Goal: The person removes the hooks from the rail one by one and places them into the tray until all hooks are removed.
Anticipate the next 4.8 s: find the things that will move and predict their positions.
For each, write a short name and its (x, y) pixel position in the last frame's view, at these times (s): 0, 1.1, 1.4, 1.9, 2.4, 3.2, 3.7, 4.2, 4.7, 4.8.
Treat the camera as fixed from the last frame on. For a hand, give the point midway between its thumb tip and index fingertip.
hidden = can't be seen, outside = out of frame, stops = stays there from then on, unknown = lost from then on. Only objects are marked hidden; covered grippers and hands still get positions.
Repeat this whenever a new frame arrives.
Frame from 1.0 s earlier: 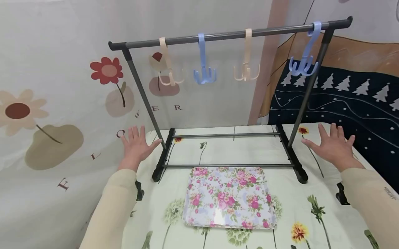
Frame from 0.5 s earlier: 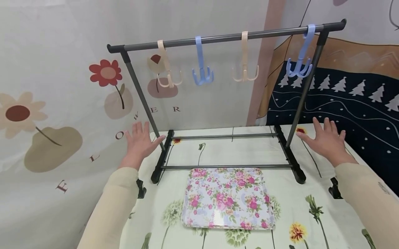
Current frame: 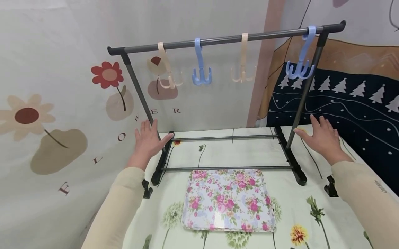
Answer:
left hand: (157, 127) (170, 122) (171, 119) (169, 113) (158, 99) (156, 61) (154, 61) (158, 63) stops
right hand: (301, 121) (294, 116) (292, 115) (291, 118) stops

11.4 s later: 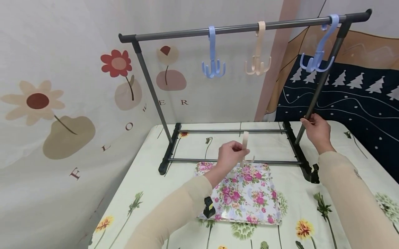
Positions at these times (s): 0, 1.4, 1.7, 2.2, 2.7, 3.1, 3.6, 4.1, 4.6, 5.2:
peach plastic multi-prong hook: (245, 149) (252, 166) stops
left hand: (242, 151) (249, 167) (248, 167) (237, 153) (224, 131) (209, 108) (197, 83) (198, 61) (204, 51) (205, 48)

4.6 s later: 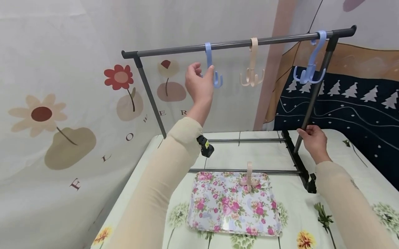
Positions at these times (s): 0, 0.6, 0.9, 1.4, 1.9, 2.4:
blue plastic multi-prong hook: (210, 67) (210, 67) (210, 67) (210, 67) (208, 66) (205, 54)
left hand: (201, 64) (202, 62) (204, 61) (206, 65) (205, 65) (201, 54)

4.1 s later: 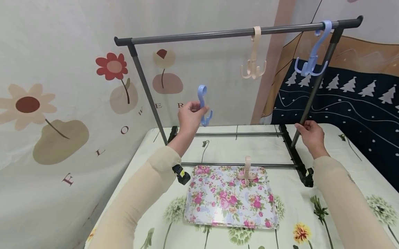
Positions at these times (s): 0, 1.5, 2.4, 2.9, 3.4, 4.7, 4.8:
blue plastic multi-prong hook: (203, 107) (213, 159) (215, 169) stops
left hand: (201, 107) (211, 159) (212, 167) (211, 169) (211, 170) (184, 146) (177, 139)

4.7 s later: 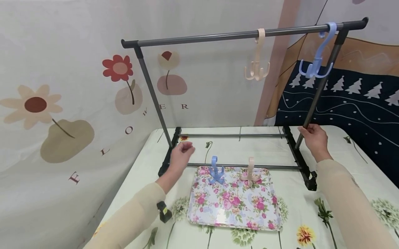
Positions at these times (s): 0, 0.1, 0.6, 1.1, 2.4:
left hand: (188, 147) (181, 139) (155, 114) (150, 108) (154, 109)
right hand: (298, 127) (299, 128) (306, 126) (292, 112) (259, 51)

